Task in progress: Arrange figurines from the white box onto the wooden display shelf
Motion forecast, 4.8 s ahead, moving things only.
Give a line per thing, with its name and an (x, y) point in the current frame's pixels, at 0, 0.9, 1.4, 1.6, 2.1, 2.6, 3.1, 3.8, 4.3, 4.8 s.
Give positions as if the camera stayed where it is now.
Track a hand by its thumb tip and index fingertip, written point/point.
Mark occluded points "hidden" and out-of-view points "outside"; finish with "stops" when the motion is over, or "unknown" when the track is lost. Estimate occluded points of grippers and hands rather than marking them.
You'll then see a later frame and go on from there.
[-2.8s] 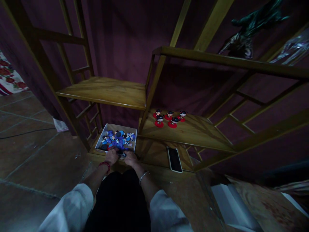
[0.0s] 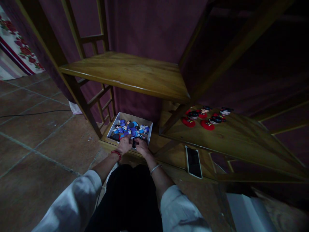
left hand: (131, 140)/(132, 136) (120, 134)/(121, 126) (122, 132)/(121, 126) (122, 132)/(121, 126) (121, 133)/(121, 127) (122, 138)/(124, 138) (123, 137)/(123, 137) (124, 135)/(127, 133) (125, 136)/(127, 134) (123, 136)/(124, 135)
right hand: (136, 145)/(133, 141) (137, 143)/(133, 139) (135, 143)/(133, 139) (135, 143)/(132, 139) (136, 141)/(133, 139) (134, 141)/(132, 139) (135, 141)/(132, 139) (133, 141)/(131, 135) (130, 139)/(129, 136) (127, 138)/(124, 136)

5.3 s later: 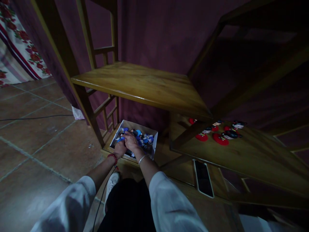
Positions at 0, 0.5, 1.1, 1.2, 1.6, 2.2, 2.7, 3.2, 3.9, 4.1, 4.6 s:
black-haired figurine in red outfit: hidden hidden (132, 134) (134, 136) (135, 140) (140, 143) (143, 145) (142, 146) (145, 150) stops
round red figurine base: hidden hidden (127, 145) (127, 145) (126, 144) (131, 146) (135, 148) (135, 149) (139, 153) stops
right hand: (125, 139)/(121, 137) (123, 139)/(119, 138) (129, 135)/(131, 133) (130, 137)/(131, 135) (133, 142)/(134, 139) (137, 146)/(141, 139) (141, 147)/(143, 141) (140, 149)/(141, 141) (142, 152)/(143, 143) stops

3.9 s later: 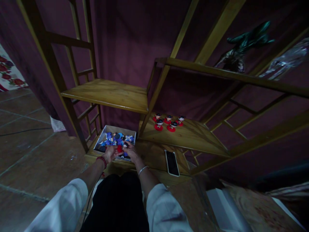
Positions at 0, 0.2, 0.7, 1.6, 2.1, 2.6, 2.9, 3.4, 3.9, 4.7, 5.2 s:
right hand: (123, 148)/(123, 141) (123, 148)/(124, 141) (123, 148)/(125, 142) (123, 148)/(124, 144) (124, 148)/(126, 142) (123, 150)/(125, 144) (122, 150)/(124, 144) (123, 150)/(124, 144) (125, 148)/(125, 144) (126, 148)/(126, 147) (126, 149)/(126, 146)

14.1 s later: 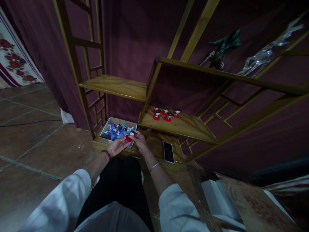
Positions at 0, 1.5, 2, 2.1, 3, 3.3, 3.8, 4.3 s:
black-haired figurine in red outfit: (131, 135) (139, 136) (139, 137) (140, 137) (140, 138) (141, 140) (147, 138) (158, 137)
round red figurine base: (128, 139) (134, 140) (135, 141) (135, 141) (136, 143) (137, 145) (144, 143) (156, 142)
left hand: (126, 139)/(128, 137) (132, 141)/(134, 138) (133, 142)/(135, 138) (133, 142)/(135, 139) (134, 143)/(136, 142) (136, 145)/(138, 142) (143, 143)/(145, 140) (154, 141)/(155, 139)
right hand: (130, 136)/(132, 131) (138, 139)/(139, 132) (138, 140)/(140, 133) (138, 141)/(140, 134) (139, 143)/(140, 136) (140, 144)/(140, 138) (147, 142)/(147, 132) (158, 141)/(158, 132)

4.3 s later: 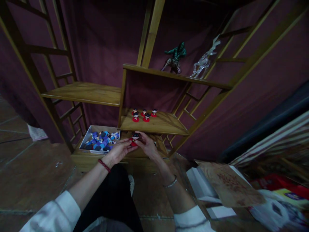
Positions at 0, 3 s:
black-haired figurine in red outfit: (135, 138) (160, 119)
round red figurine base: (134, 143) (160, 122)
left hand: (132, 142)/(133, 140) (160, 124)/(160, 123)
right hand: (135, 142)/(135, 133) (160, 125)/(160, 123)

